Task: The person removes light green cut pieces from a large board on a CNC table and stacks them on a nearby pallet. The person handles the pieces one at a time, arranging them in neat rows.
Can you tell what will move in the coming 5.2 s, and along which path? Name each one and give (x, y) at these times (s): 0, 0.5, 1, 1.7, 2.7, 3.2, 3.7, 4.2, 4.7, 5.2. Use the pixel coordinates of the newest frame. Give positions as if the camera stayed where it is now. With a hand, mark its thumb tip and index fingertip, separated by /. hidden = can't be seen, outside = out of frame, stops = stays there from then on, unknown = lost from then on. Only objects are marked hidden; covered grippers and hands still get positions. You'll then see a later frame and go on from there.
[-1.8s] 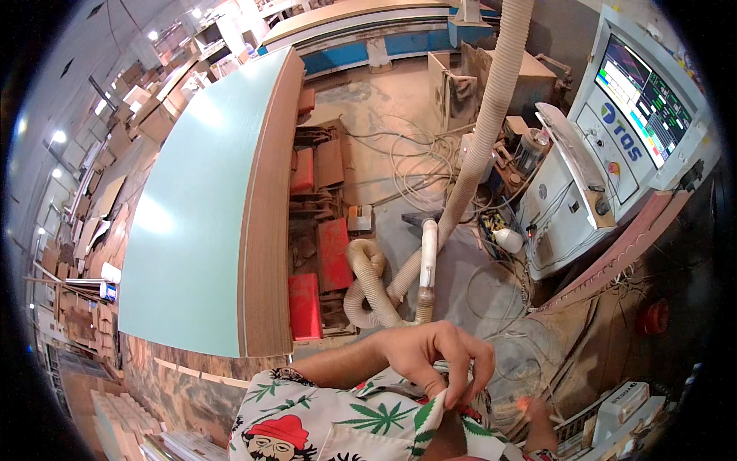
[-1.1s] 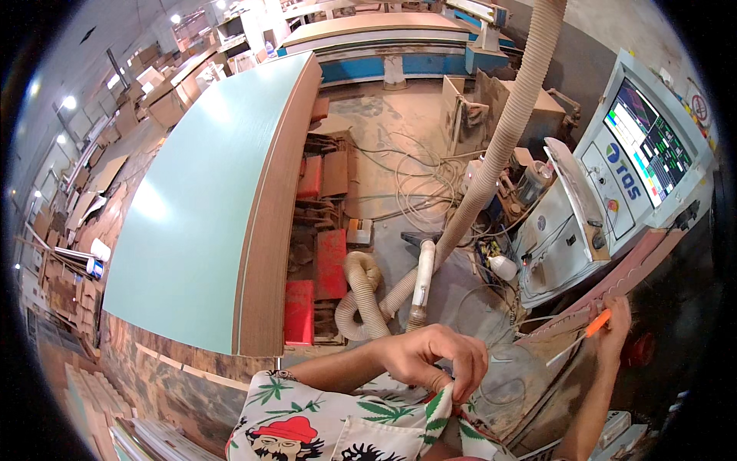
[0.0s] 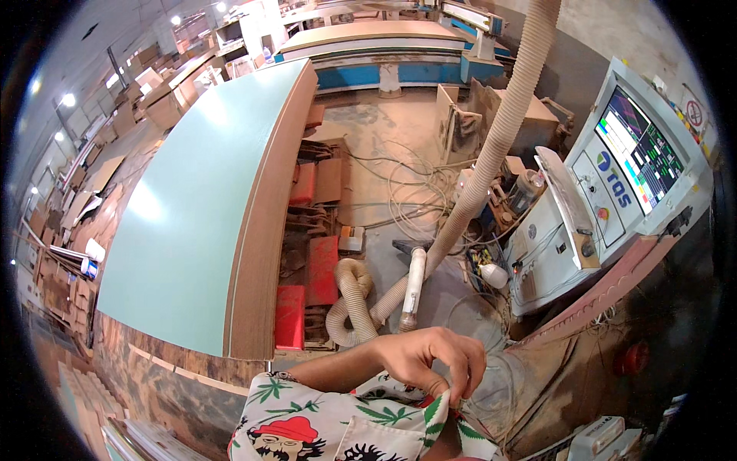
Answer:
orange hand tool with metal shaft: (526, 413) (502, 440) (520, 391) (658, 229) hidden hidden hidden hidden hidden hidden
left hand: (444, 402)/(448, 401) (434, 391)/(439, 396) (427, 349)/(434, 346) (452, 321)/(450, 319) (389, 423)/(385, 423) outside outside outside unknown
right hand: (502, 435)/(503, 438) (502, 446)/(505, 446) (511, 400)/(527, 386) (654, 233)/(656, 235) (574, 217)/(579, 211) (319, 340)/(313, 334) (189, 425)/(186, 428) unknown

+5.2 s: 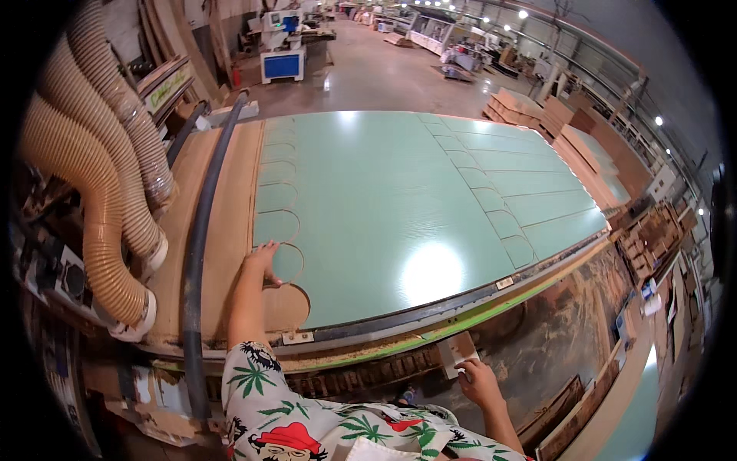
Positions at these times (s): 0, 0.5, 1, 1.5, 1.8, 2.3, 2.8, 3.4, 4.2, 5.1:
light green arch-shaped piece: (283, 263) (268, 272) (268, 303) (346, 306) (406, 288) (411, 289) (411, 289) (411, 289) (411, 289) hidden
light green arch-shaped piece: (278, 226) (278, 226) (278, 226) (278, 226) (278, 226) (276, 226) (272, 232) (256, 252) (395, 275) (416, 280)
left hand: (276, 287)/(275, 242) (266, 291)/(250, 252) (246, 284)/(239, 271) (312, 277)/(305, 280) (372, 277)/(370, 281) (273, 248)/(273, 219) (266, 254)/(264, 216) (243, 256)/(232, 249) (370, 258)/(367, 260) (283, 229)/(277, 218)
right hand: (461, 375)/(460, 369) (462, 382)/(461, 373) (467, 381)/(466, 373) (478, 395)/(477, 388) (459, 391)/(458, 385) (424, 401)/(424, 393) (424, 399)/(426, 390) (440, 387)/(440, 379) (467, 410)/(468, 403) (390, 367)/(392, 351)

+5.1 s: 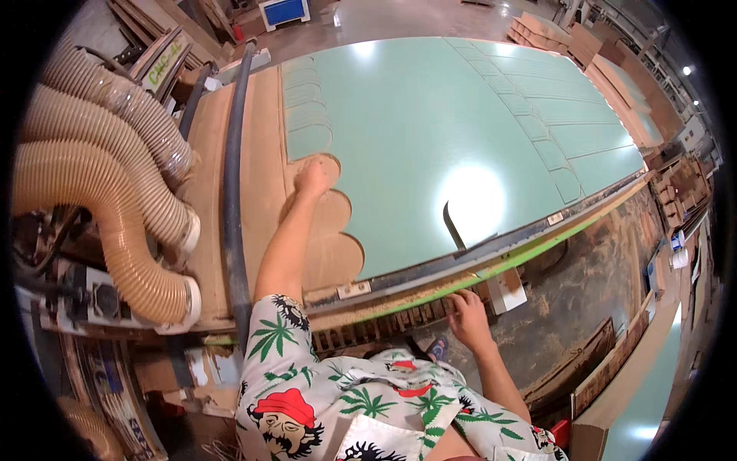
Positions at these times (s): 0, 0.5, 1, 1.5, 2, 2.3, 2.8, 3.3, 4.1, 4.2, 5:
light green arch-shaped piece: (309, 142) (318, 140) (315, 142) (300, 136) (396, 172) (465, 212) (479, 224) stops
light green arch-shaped piece: (306, 115) (306, 115) (306, 115) (306, 115) (306, 115) (306, 115) (306, 115) (315, 116) (305, 118) (308, 119) (331, 152)
left hand: (326, 172)/(318, 161) (313, 160)/(311, 129) (313, 164)/(306, 124) (297, 132)/(284, 127) (373, 163)/(366, 164) (453, 207)/(451, 206) (382, 146)/(377, 141) (303, 135)/(303, 106) (299, 141)/(291, 100) (299, 140)/(293, 100) (316, 144)/(309, 144)
right hand: (451, 312)/(452, 295) (408, 277)/(422, 247) (408, 274)/(425, 246) (412, 270)/(423, 243) (411, 270)/(420, 244) (412, 272)/(421, 245) (408, 273)/(418, 246) (402, 279)/(410, 251) (397, 280)/(406, 249) (396, 281)/(405, 249) (431, 295)/(430, 276)

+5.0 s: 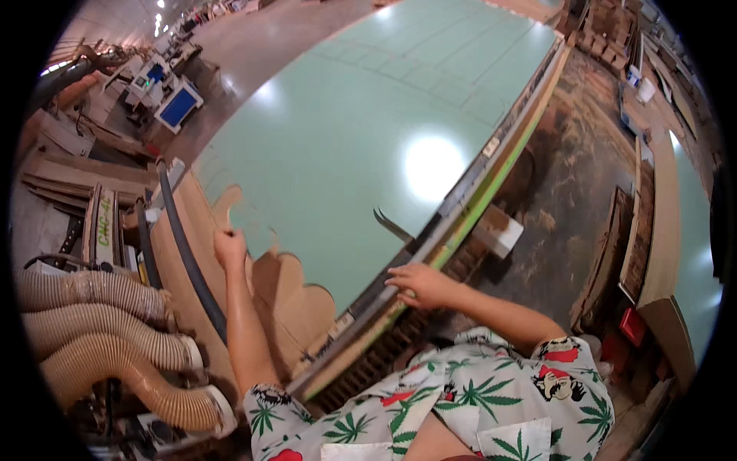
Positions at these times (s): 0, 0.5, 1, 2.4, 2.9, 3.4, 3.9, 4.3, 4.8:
light green arch-shaped piece: hidden hidden hidden (484, 72) (507, 62) (512, 61) (515, 56) hidden hidden
light green arch-shaped piece: hidden hidden hidden (509, 61) (524, 52) (527, 48) (527, 42) hidden hidden
light green arch-shaped piece: (407, 214) hidden hidden (504, 65) (525, 55) (528, 51) (528, 46) hidden hidden
light green arch-shaped piece: (251, 229) (394, 204) (390, 205) (508, 66) (528, 58) (531, 53) (531, 47) (534, 47) (537, 43)
left hand: (236, 231)/(232, 235) (364, 217)/(363, 220) (379, 209)/(369, 222) (497, 82)/(485, 84) (519, 75)/(507, 72) (520, 79)/(507, 71) (525, 68)/(517, 69) (530, 65)/(524, 69) (524, 72)/(513, 71)
right hand: (401, 296)/(390, 281) (533, 293)/(525, 284) (559, 258)/(554, 248) (603, 133)/(599, 128) (584, 107)/(577, 104) (525, 63)/(513, 50) (527, 54)/(521, 54) (528, 55)/(527, 55) (523, 49)/(517, 43)

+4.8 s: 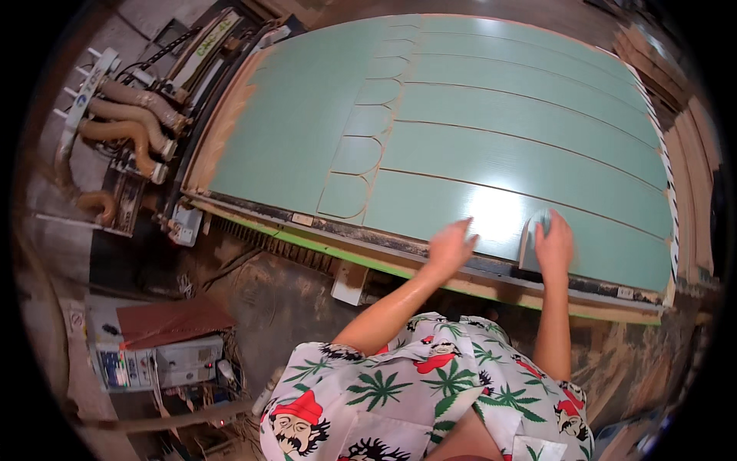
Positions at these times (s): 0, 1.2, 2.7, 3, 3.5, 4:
light green arch-shaped piece: (343, 196) (343, 196) (338, 198) (346, 198) (310, 189) (323, 193)
left hand: (476, 239)/(468, 219) (400, 233)/(383, 212) (327, 222)/(319, 188) (329, 219)/(321, 186) (331, 219)/(323, 185) (338, 201)/(332, 192)
right hand: (542, 225)/(554, 211) (397, 168)/(394, 156) (355, 192)/(355, 175) (359, 185)/(361, 170) (336, 180)/(324, 172) (342, 190)/(327, 176)

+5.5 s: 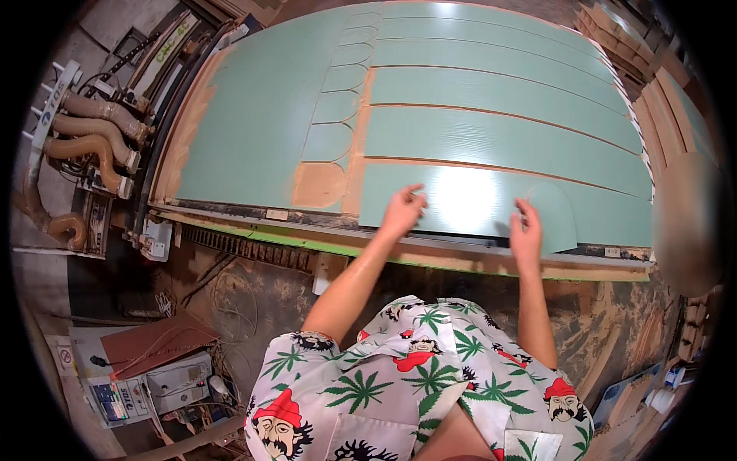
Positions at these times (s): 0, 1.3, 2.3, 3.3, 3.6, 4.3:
light green arch-shaped piece: (327, 142) (327, 142) (329, 136) (449, 158) (515, 186) (556, 219)
light green arch-shaped piece: (335, 107) (344, 110) (332, 102) (413, 136) (502, 189) (551, 223)
left hand: (425, 197)/(422, 187) (341, 109)/(341, 93) (326, 99)/(326, 92) (396, 138)/(392, 135) (486, 187)/(486, 187) (387, 164)/(389, 159)
right hand: (515, 215)/(517, 201) (312, 163)/(308, 167) (326, 144)/(322, 149) (479, 166)/(471, 165) (536, 196)/(536, 188) (577, 215)/(580, 210)

